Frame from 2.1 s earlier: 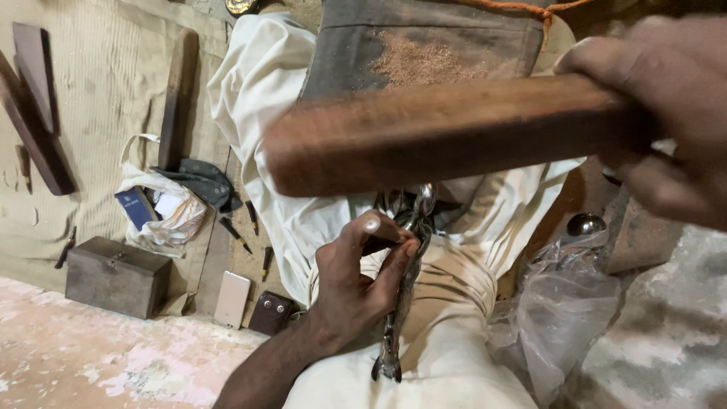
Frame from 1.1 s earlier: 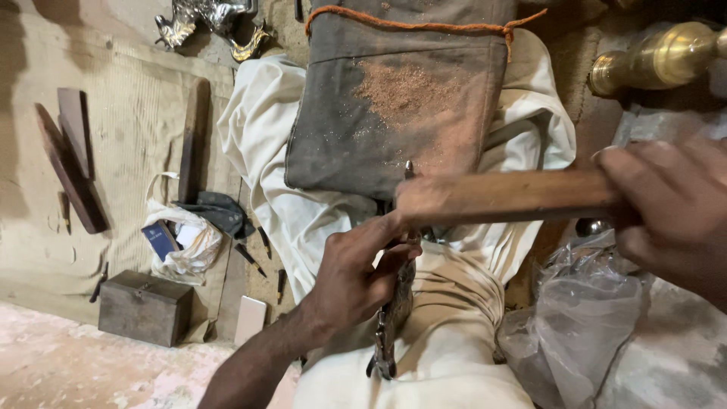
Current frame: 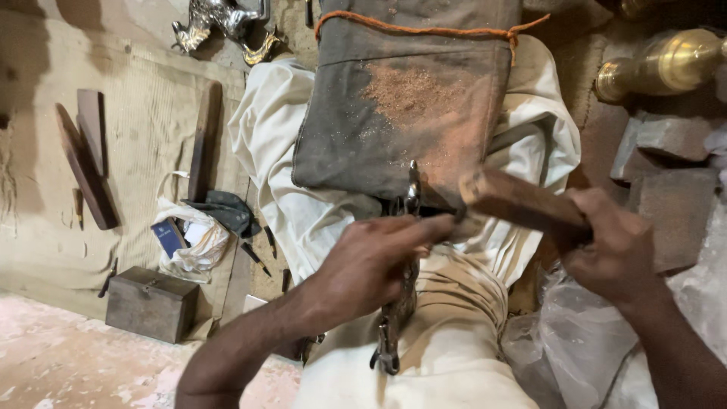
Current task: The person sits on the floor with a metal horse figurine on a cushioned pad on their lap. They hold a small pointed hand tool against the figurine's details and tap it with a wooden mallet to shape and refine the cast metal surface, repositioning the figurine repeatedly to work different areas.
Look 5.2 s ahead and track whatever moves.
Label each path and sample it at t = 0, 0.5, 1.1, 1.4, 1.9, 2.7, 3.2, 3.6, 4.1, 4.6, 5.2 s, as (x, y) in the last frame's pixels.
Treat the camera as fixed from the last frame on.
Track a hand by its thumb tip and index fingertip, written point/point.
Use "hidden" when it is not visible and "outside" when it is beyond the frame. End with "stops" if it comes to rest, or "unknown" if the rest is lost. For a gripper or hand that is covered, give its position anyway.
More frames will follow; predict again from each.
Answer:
wooden block mallet: (532, 207) (548, 87) (445, 215) (411, 229) (471, 223) (585, 195) (530, 183) (531, 173) (521, 142) (495, 135) (504, 138)
small pointed chisel: (445, 233) (389, 222) hidden hidden hidden (441, 233) (431, 221) (407, 226) (374, 201) (370, 201) (377, 206)
metal horse figurine with ball: (401, 278) (398, 271) (396, 290) (396, 295) (398, 283) (397, 279) (400, 254) (399, 265) (395, 261) stops
left hand: (399, 260)/(450, 225) (382, 253)/(393, 197) (387, 274)/(394, 256) (383, 284)/(394, 263) (390, 274)/(400, 250) (390, 277)/(446, 235) (413, 251)/(452, 204) (406, 243)/(433, 199) (395, 239)/(382, 179) (394, 241)/(381, 183) (399, 244)/(387, 187)
right hand: (557, 223)/(566, 202) (577, 171)/(558, 119) (566, 182)/(518, 125) (557, 208)/(520, 140) (571, 202)/(555, 162) (541, 231)/(548, 202) (533, 205)/(545, 183) (527, 206)/(551, 170) (552, 188)/(559, 123) (510, 191)/(524, 128) (505, 204)/(530, 176)

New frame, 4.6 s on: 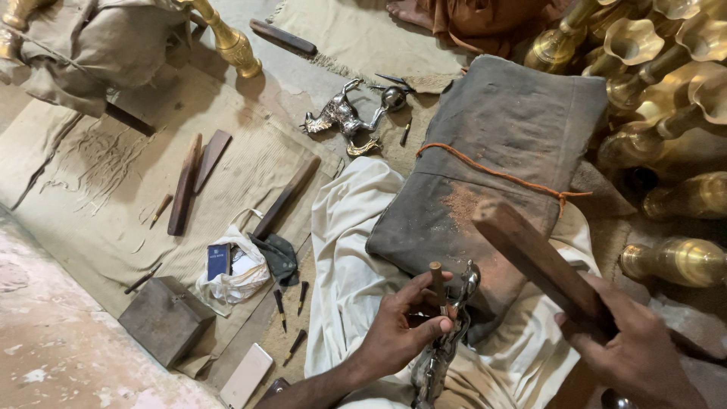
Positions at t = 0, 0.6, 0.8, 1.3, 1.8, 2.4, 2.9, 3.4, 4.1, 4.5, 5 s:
wooden block mallet: (545, 270) (549, 277) (520, 297) (522, 277) (521, 256) (524, 271) (492, 259) (495, 291) (545, 312) (555, 323) (561, 298)
small pointed chisel: (438, 286) (443, 292) (444, 298) (444, 296) (442, 290) (447, 307) (447, 311) hidden hidden hidden (453, 315)
metal horse figurine with ball: (443, 344) (444, 346) (442, 349) (441, 348) (446, 336) (453, 349) (454, 346) (449, 349) (458, 346) (454, 351) (463, 340)
left hand: (452, 325)/(449, 276) (456, 330)/(453, 280) (456, 330)/(453, 285) (456, 325)/(447, 275) (455, 324)/(448, 272) (451, 337)/(455, 286) (439, 334)/(454, 295) (441, 347)/(446, 331) (453, 352)/(469, 319) (462, 350)/(475, 334) (445, 342)/(465, 296)
right hand: (552, 320)/(570, 273) (543, 334)/(567, 317) (556, 343)/(562, 309) (587, 324)/(571, 278) (593, 297)/(578, 256) (592, 323)/(591, 275) (550, 305)/(535, 258) (588, 328)/(550, 278) (608, 348)/(593, 303) (612, 380)/(591, 322) (612, 361)/(595, 302)

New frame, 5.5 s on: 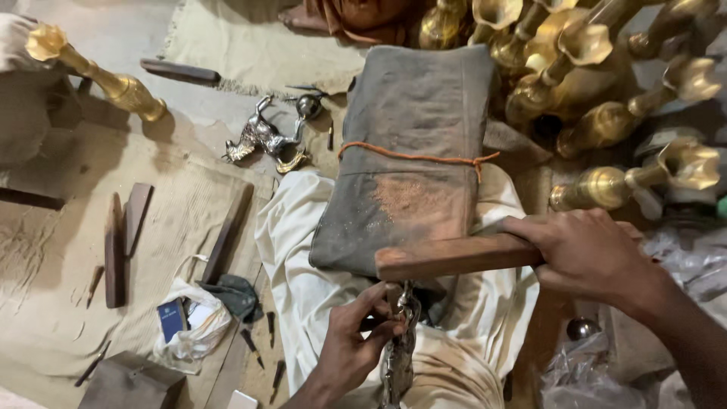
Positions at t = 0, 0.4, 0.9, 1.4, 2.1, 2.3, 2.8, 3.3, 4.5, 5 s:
wooden block mallet: (463, 256) (545, 240) hidden hidden hidden (560, 250) stops
small pointed chisel: (384, 312) (356, 283) (309, 310) (344, 344) (178, 281) (255, 230) (304, 198) (331, 182) (473, 223) (478, 195)
metal horse figurine with ball: (400, 347) (399, 329) (399, 329) (391, 320) (342, 292) (360, 244) (379, 212) (379, 198) (404, 188) (400, 188)
left hand: (398, 328)/(394, 287) (375, 309)/(355, 264) (347, 328)/(316, 293) (373, 367)/(349, 320) (226, 312)/(183, 264) (288, 252)/(259, 213) (326, 207)/(305, 185) (337, 203)/(333, 170) (392, 194)/(378, 162) (392, 188)/(378, 164)
right hand: (543, 266)/(499, 225) (515, 276)/(528, 265) (446, 339)/(439, 325) (400, 356)/(384, 331) (353, 308)/(352, 266) (382, 248)/(382, 219) (403, 227)/(415, 214) (315, 213)/(290, 174) (457, 209)/(474, 215) (450, 193)/(460, 183)

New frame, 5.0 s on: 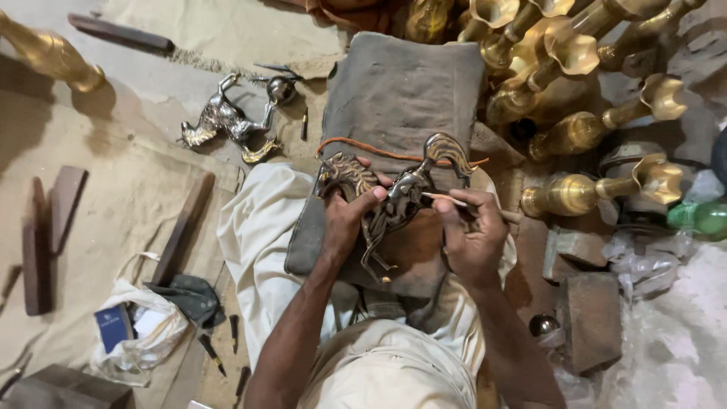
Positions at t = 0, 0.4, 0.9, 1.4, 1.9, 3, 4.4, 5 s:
right hand: (443, 203)/(453, 192) (429, 203)/(439, 198) (430, 201)/(445, 194) (431, 201)/(439, 198) (429, 205)/(437, 202) (430, 214)/(441, 214) (426, 197)/(434, 195) (430, 204)/(439, 203)

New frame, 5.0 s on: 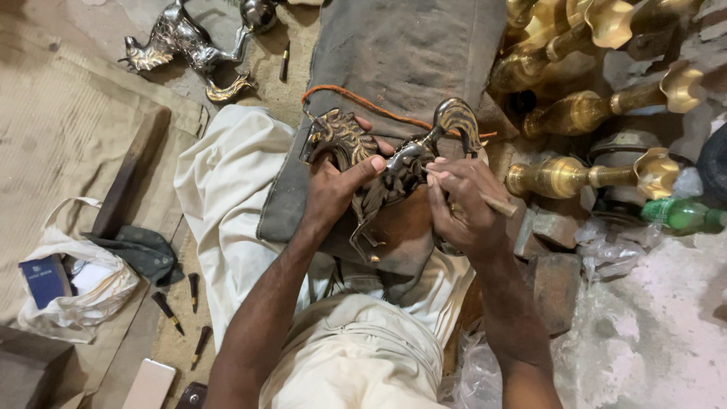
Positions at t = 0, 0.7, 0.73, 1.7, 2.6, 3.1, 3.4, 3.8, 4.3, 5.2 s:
small pointed chisel: (475, 191) (473, 195) (472, 195) (463, 189) (465, 186) (469, 188) (479, 183) (476, 159) (472, 150) (474, 180)
right hand: (430, 177)/(442, 179) (429, 184)/(444, 188) (429, 184)/(443, 190) (427, 174)/(440, 173) (422, 183)/(432, 182) (425, 190)/(435, 188) (433, 185)/(442, 181) (433, 169)/(442, 160) (430, 165)/(434, 161) (432, 175)/(442, 177)

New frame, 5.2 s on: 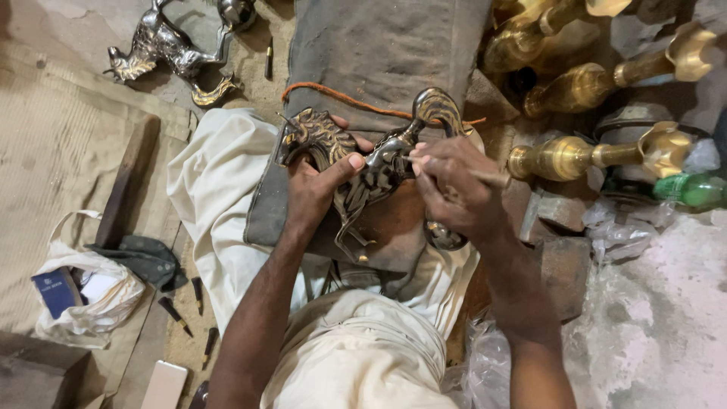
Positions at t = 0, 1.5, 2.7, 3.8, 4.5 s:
small pointed chisel: (458, 169) (453, 167) (435, 72) (475, 223) (433, 201)
metal horse figurine with ball: (378, 168) (372, 163) (348, 139) (364, 182) (363, 190)
left hand: (358, 158)/(340, 125) (341, 155)/(328, 127) (344, 216)/(336, 216) (334, 252)/(366, 228) (336, 260)/(367, 238)
right hand: (414, 166)/(423, 168) (428, 171)/(435, 165) (406, 76)/(413, 67) (438, 216)/(453, 211) (398, 194)/(405, 187)

